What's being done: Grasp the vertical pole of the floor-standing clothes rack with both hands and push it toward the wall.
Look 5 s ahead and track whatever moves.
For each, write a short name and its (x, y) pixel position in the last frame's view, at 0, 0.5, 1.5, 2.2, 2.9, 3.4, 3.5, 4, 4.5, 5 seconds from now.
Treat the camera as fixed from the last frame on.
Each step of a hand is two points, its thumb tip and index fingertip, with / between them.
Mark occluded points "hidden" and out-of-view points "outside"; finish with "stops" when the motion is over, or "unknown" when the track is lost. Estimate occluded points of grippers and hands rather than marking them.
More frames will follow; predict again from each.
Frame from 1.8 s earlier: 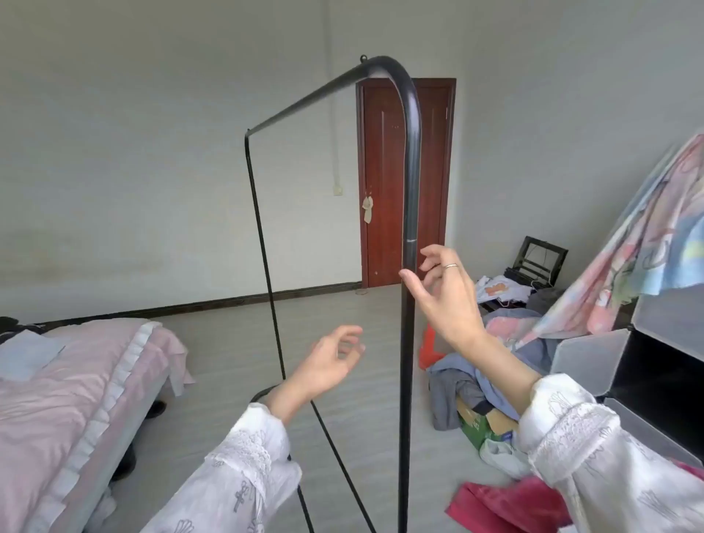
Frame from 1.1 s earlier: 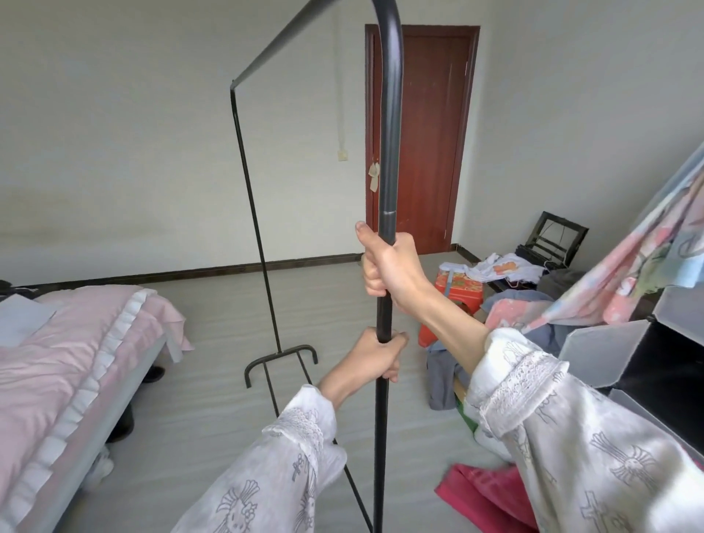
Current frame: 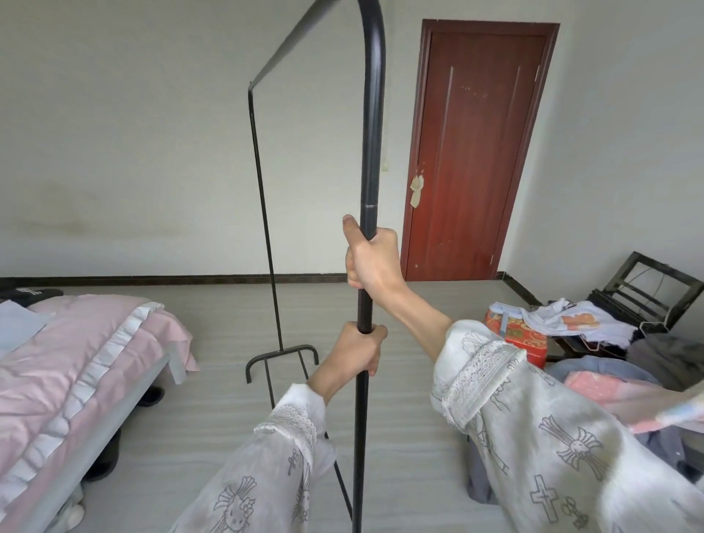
black metal clothes rack: (366, 264) (364, 216) (329, 177) (332, 164) (331, 157) (345, 151) (350, 151) (361, 151) (364, 150) (367, 149)
left hand: (380, 336)/(370, 346) (372, 271)/(368, 276) (335, 215)/(334, 215) (334, 195)/(337, 193) (333, 182)/(334, 182) (345, 174)/(346, 171) (350, 175)/(352, 173) (360, 174)/(362, 172) (362, 170)/(364, 168) (364, 168)/(366, 166)
right hand: (345, 218)/(363, 248) (347, 189)/(362, 206) (320, 164)/(328, 172) (323, 155)/(332, 161) (322, 150)/(330, 154) (336, 143)/(343, 147) (341, 146)/(348, 149) (353, 147)/(360, 149) (357, 145)/(363, 146) (359, 143)/(366, 145)

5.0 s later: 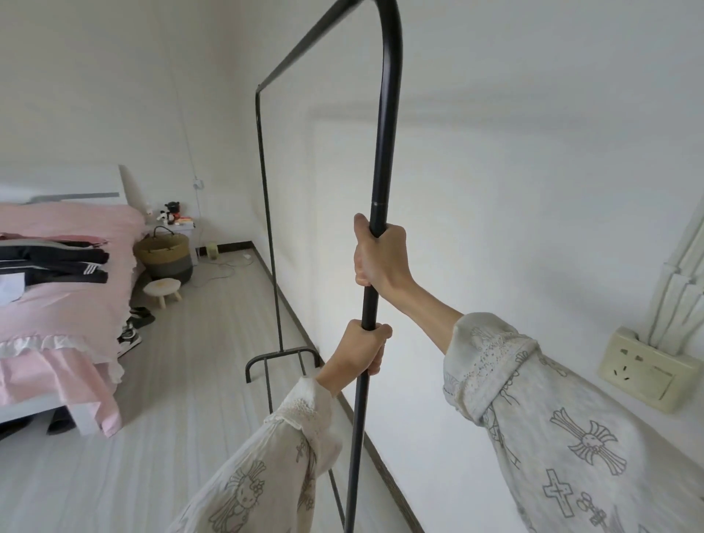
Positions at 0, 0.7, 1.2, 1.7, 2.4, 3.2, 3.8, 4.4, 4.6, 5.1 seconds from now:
black metal clothes rack: (374, 262) (429, 251) (438, 260) (420, 262) (354, 228) (296, 192) (273, 179) (263, 173) stops
left hand: (384, 338)/(370, 341) (431, 325)/(434, 318) (441, 338)/(436, 331) (426, 370)/(425, 367) (360, 314)/(361, 311) (303, 250)/(302, 250) (279, 227)/(277, 227) (266, 213)/(266, 214) (266, 211)/(265, 212) (258, 216)/(261, 214)
right hand: (357, 222)/(381, 241) (419, 208)/(444, 232) (431, 210)/(448, 235) (423, 310)/(426, 309) (352, 259)/(354, 260) (294, 211)/(303, 213) (270, 195)/(277, 195) (259, 186)/(264, 189) (258, 184)/(263, 188) (259, 190)/(265, 195)

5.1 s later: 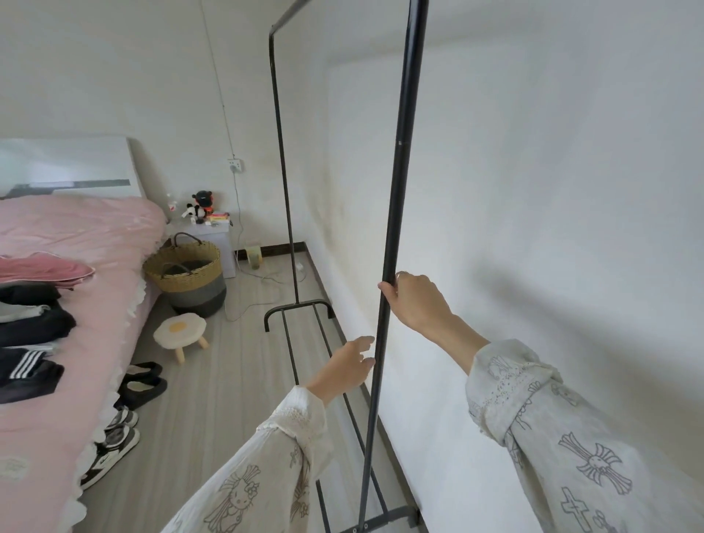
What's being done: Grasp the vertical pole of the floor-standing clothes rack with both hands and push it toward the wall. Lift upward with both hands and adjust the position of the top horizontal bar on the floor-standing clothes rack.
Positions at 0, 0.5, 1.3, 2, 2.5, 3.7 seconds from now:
black metal clothes rack: (394, 229) (325, 235) (325, 235) (340, 8) (381, 8) (399, 1)
left hand: (369, 356)/(372, 336) (224, 346)/(237, 336) (226, 126)/(238, 122) (274, 29)/(279, 14) (310, 6)/(318, 17) (307, 13)/(321, 5)
right hand: (382, 283)/(397, 298) (287, 286)/(297, 294) (273, 71)/(279, 61) (301, 7)/(321, 5) (323, 18)/(330, 10) (326, 9)/outside

